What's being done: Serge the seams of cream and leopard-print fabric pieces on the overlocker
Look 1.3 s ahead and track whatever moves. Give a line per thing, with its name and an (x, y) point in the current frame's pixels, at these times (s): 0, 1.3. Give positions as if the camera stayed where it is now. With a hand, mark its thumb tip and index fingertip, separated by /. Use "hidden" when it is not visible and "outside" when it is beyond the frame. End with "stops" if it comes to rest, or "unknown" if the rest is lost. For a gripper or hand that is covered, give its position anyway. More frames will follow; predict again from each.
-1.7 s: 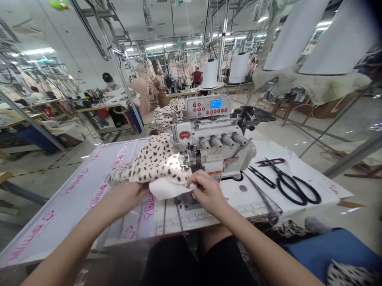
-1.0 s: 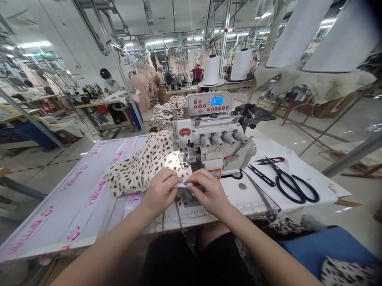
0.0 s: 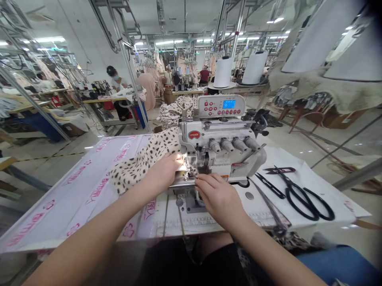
leopard-print fabric piece with cream panel: (149, 160) (108, 214)
left hand: (183, 172)/(179, 175) (122, 165)/(116, 154)
right hand: (203, 188)/(195, 186) (155, 230)/(153, 230)

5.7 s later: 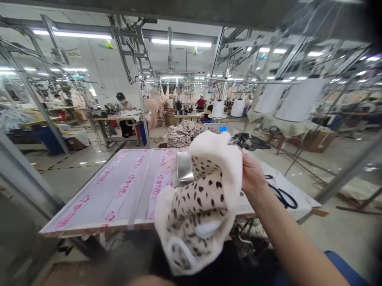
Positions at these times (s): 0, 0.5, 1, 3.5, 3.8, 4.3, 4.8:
leopard-print fabric piece with cream panel: (200, 203) (199, 219) (185, 219) outside stops
cream fleece fabric piece: hidden hidden hidden (263, 253) (216, 229) (164, 172) (171, 211)
right hand: (231, 150)/(225, 149) (218, 141)/(214, 144) (222, 149)/(222, 156) (239, 279)/(233, 268) (247, 236)/(243, 205) (192, 221)/(192, 190) (197, 141)/(196, 146)

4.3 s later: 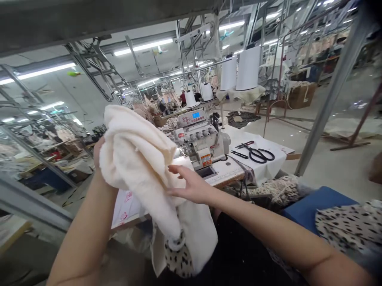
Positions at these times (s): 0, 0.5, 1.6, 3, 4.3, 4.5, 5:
cream fleece fabric piece: (140, 163) (148, 185) (164, 175) (167, 194) (177, 190) stops
left hand: (112, 131)/(117, 136) (127, 150)/(112, 129) (130, 163)/(125, 158) (173, 154)/(176, 154) (184, 159)/(183, 160) stops
right hand: (170, 189)/(168, 170) (153, 133)/(155, 137) (181, 143)/(182, 144) (187, 185)/(186, 177) (193, 198)/(197, 200) (196, 177)/(195, 177) (189, 158)/(191, 158)

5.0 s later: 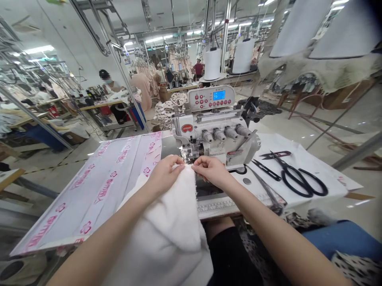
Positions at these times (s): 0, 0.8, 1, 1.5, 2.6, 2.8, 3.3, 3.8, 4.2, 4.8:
leopard-print fabric piece with cream panel: hidden hidden hidden hidden hidden hidden hidden (192, 250) (160, 284) (143, 263)
cream fleece fabric piece: (167, 226) (170, 221) (167, 220) (177, 216) (168, 216) (170, 218) (163, 213) (156, 209) (156, 198) (155, 159)
left hand: (182, 166)/(183, 167) (180, 162)/(180, 161) (178, 165)/(172, 169) (178, 165)/(173, 169) (172, 162)/(165, 164) (172, 164)/(166, 166) (173, 152)/(168, 152) (164, 151)/(158, 138) (105, 220)/(114, 217) (147, 176)/(139, 164)
right hand: (192, 167)/(196, 169) (195, 184)/(195, 186) (193, 211)/(195, 211) (199, 236)/(203, 251) (194, 234)/(221, 242) (200, 242)/(223, 253) (197, 215)/(214, 222) (194, 197)/(198, 188) outside/(165, 278) unknown

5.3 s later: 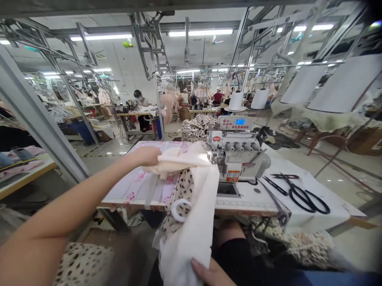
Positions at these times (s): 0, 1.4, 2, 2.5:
cream fleece fabric piece: (182, 157) (193, 191) (199, 188) (198, 190)
left hand: (160, 158)/(160, 157) (208, 238)/(216, 233) (212, 239)/(220, 236) (214, 245)/(221, 238)
right hand: (195, 264)/(181, 256) (212, 245)/(210, 249) (221, 240)/(213, 238) (244, 231)/(219, 239)

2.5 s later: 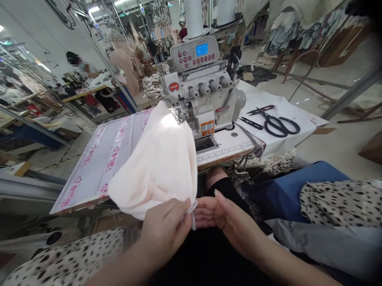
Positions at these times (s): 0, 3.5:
cream fleece fabric piece: (158, 165) (161, 156)
left hand: (186, 213)/(192, 205) (146, 157)/(139, 144)
right hand: (213, 191)/(187, 210) (196, 181)/(193, 183)

